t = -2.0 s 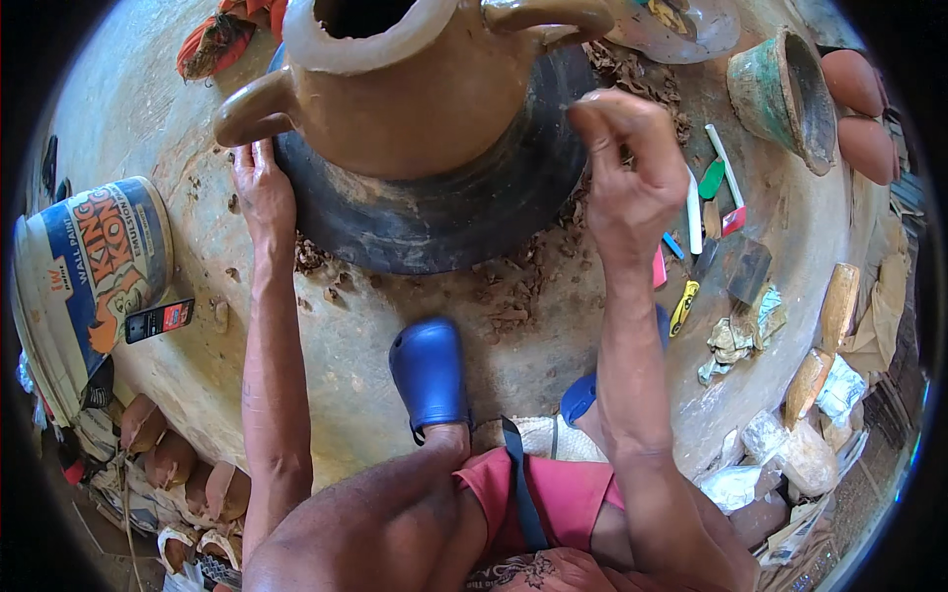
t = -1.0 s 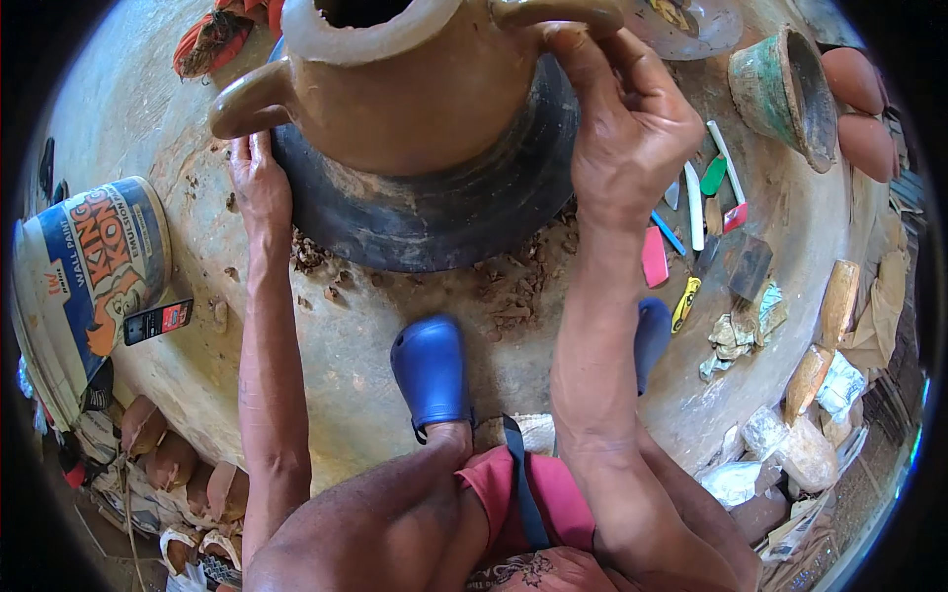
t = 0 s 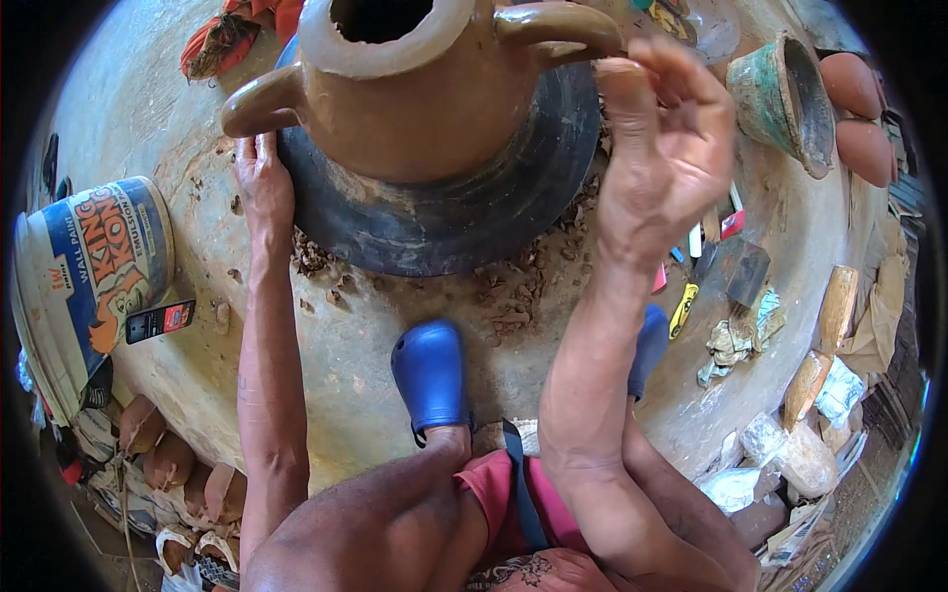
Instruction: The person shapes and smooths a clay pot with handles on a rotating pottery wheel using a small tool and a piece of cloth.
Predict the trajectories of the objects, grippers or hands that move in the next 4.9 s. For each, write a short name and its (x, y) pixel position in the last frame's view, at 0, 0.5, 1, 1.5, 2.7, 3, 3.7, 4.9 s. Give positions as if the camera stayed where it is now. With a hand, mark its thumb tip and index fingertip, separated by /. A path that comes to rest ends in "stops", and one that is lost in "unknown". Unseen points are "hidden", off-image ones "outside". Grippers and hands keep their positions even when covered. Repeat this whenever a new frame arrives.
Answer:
dark round pottery wheel: (434, 186) (435, 189) (435, 189) (433, 191) (409, 195) (411, 195) (408, 199) (435, 191)
right hand: (606, 49)/(629, 53) (639, 26)/(617, 15) (647, 18)/(610, 26) (643, 41)/(620, 42) (668, 48)/(587, 13) (638, 36)/(585, 24) (528, 101)/(536, 77) (555, 109)/(590, 83)

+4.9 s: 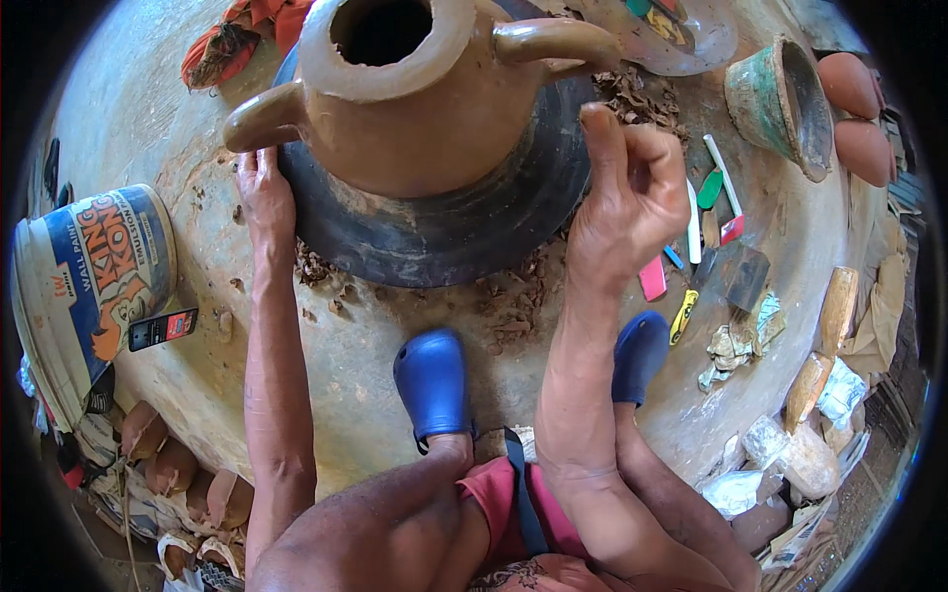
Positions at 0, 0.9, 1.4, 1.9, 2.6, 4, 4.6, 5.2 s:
dark round pottery wheel: (432, 201) (429, 202) (426, 204) (433, 203) (382, 216) (417, 208) (416, 209) (395, 211)
right hand: (548, 122)/(583, 94) (576, 108)/(589, 92) (513, 134)/(520, 98) (524, 60)/(605, 7) (475, 127)/(517, 35) (519, 158)/(514, 88) (527, 156)/(513, 90) (476, 173)/(474, 67)

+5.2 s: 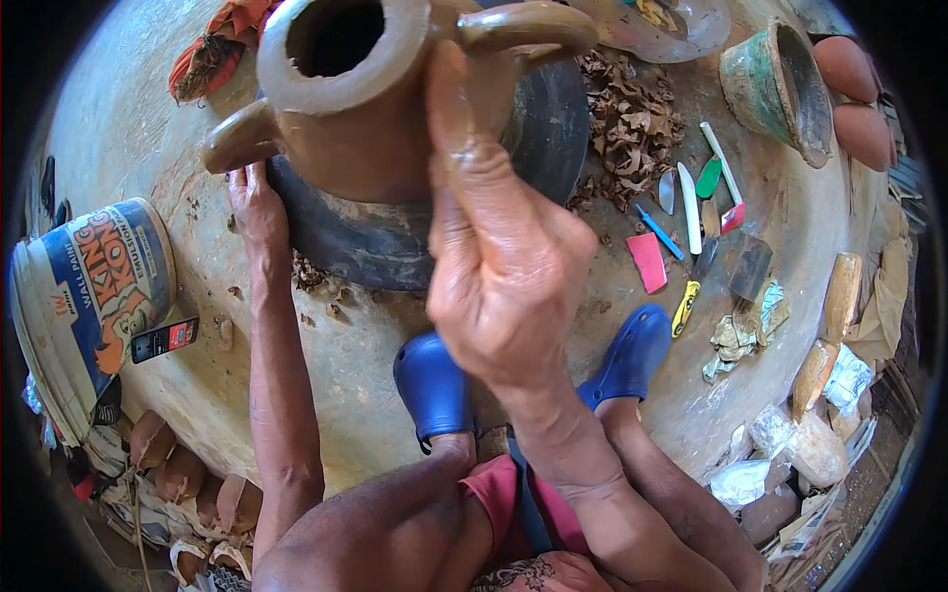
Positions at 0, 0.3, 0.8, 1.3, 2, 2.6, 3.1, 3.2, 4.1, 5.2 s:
dark round pottery wheel: (393, 212) (413, 207) (425, 202) (422, 203) (427, 202) (408, 206) (404, 203) (405, 202) (420, 171) (405, 143)
left hand: (259, 154)/(263, 139) (256, 151)/(261, 137) (255, 150)/(260, 137) (260, 148)/(262, 134) (258, 145)/(266, 133) (246, 149)/(258, 136) (254, 151)/(261, 129) (256, 148)/(261, 127) (263, 145)/(269, 128) (280, 117)/(282, 109)
right hand: (463, 174)/(454, 67) (546, 150)/(514, 65) (557, 150)/(547, 116) (532, 62)/(533, 57) (580, 31)/(599, 2) (529, 71)/(533, 49) (536, 108)/(522, 75) (526, 117)/(524, 79) (582, 16)/(582, 17) (601, 119)/(559, 81)

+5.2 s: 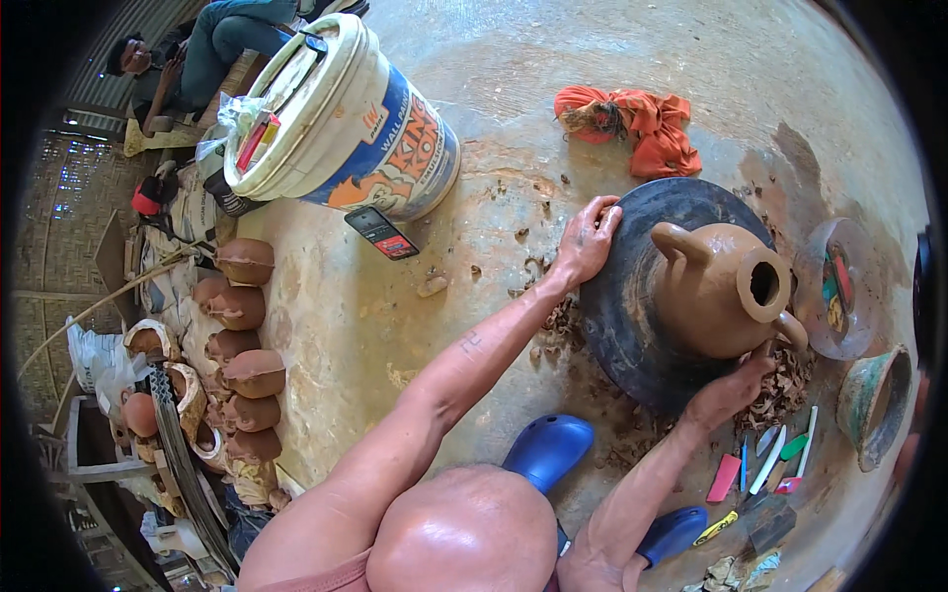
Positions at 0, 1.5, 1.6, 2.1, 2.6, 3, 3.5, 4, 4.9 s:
brown clay pot with two handles: (718, 289) (718, 289) (718, 289) (718, 289) (718, 289) (696, 301) (687, 299) (685, 301) (680, 292)
dark round pottery wheel: (667, 296) (683, 281) (684, 278) (684, 273) (677, 299) stops
left hand: (618, 208)/(614, 200) (625, 256)/(611, 222) (625, 251)/(611, 218) (628, 241)/(616, 206) (627, 232)/(621, 200) (640, 206)/(631, 179) (634, 247)/(608, 215) (641, 231)/(623, 201) (640, 232)/(620, 203)
right hand: (779, 367)/(768, 330) (667, 317)/(666, 295) (658, 316)/(660, 293) (660, 299)/(660, 269) (653, 294)/(655, 266) (689, 276)/(699, 240) (666, 220)/(686, 222) (672, 317)/(689, 261) (690, 279)/(703, 253)

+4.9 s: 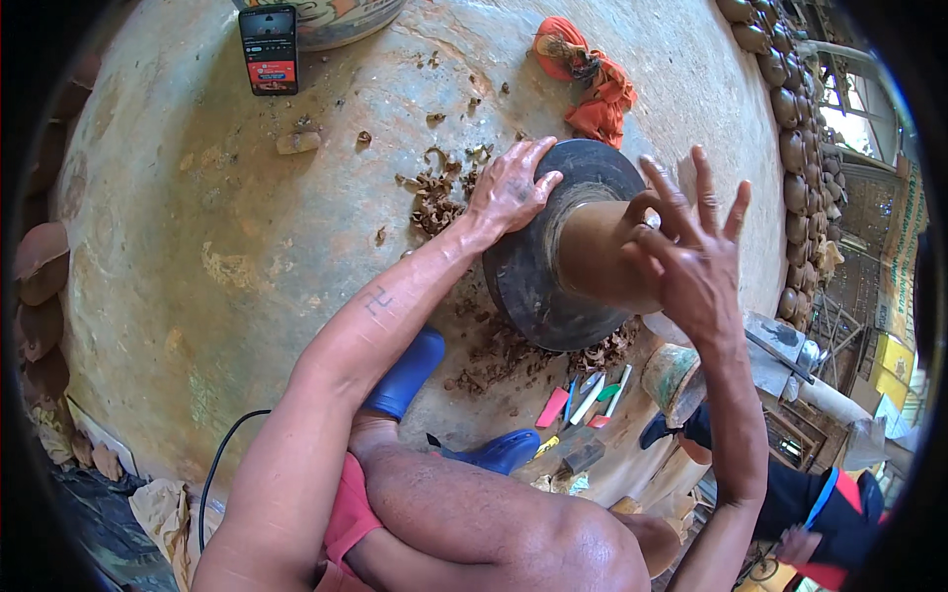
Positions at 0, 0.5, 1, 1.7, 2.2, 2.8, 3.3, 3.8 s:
left hand: (560, 174)/(548, 138) (556, 173)/(545, 137) (559, 172)/(548, 136) (556, 175)/(544, 137) (559, 174)/(546, 137) (543, 190)/(528, 151) (534, 198)/(515, 159) (533, 200)/(515, 160)
right hand: (632, 247)/(651, 232) (633, 206)/(647, 183) (640, 190)/(657, 184) (668, 179)/(681, 184) (656, 190)/(670, 190) (586, 256)/(632, 231) (561, 249)/(632, 237) (560, 245)/(630, 238)

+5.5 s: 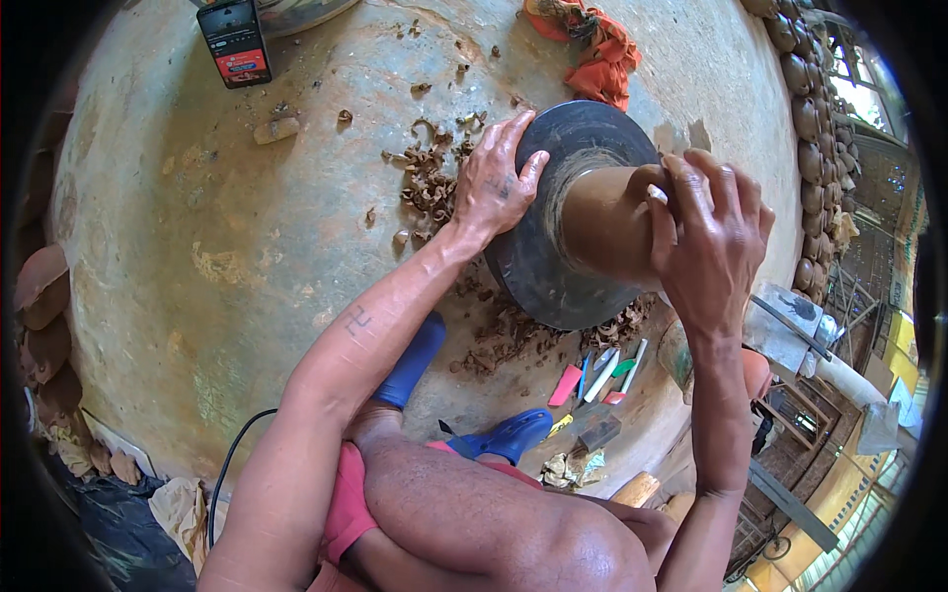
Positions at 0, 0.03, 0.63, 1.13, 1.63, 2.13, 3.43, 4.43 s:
brown clay pot with two handles: (628, 225) (628, 225) (629, 226) (629, 226) (629, 226) (639, 225) (644, 227) (648, 228)
left hand: (543, 154)/(527, 111) (543, 154)/(527, 111) (540, 155)/(524, 113) (539, 154)/(523, 113) (537, 160)/(520, 117) (535, 166)/(513, 123) (531, 172)/(507, 130) (527, 173)/(503, 131)
right hand: (666, 194)/(674, 167) (666, 194)/(673, 165) (659, 193)/(678, 164) (664, 197)/(673, 166) (636, 251)/(658, 206) (612, 267)/(654, 207) (581, 278)/(594, 253) (549, 229)/(645, 215)

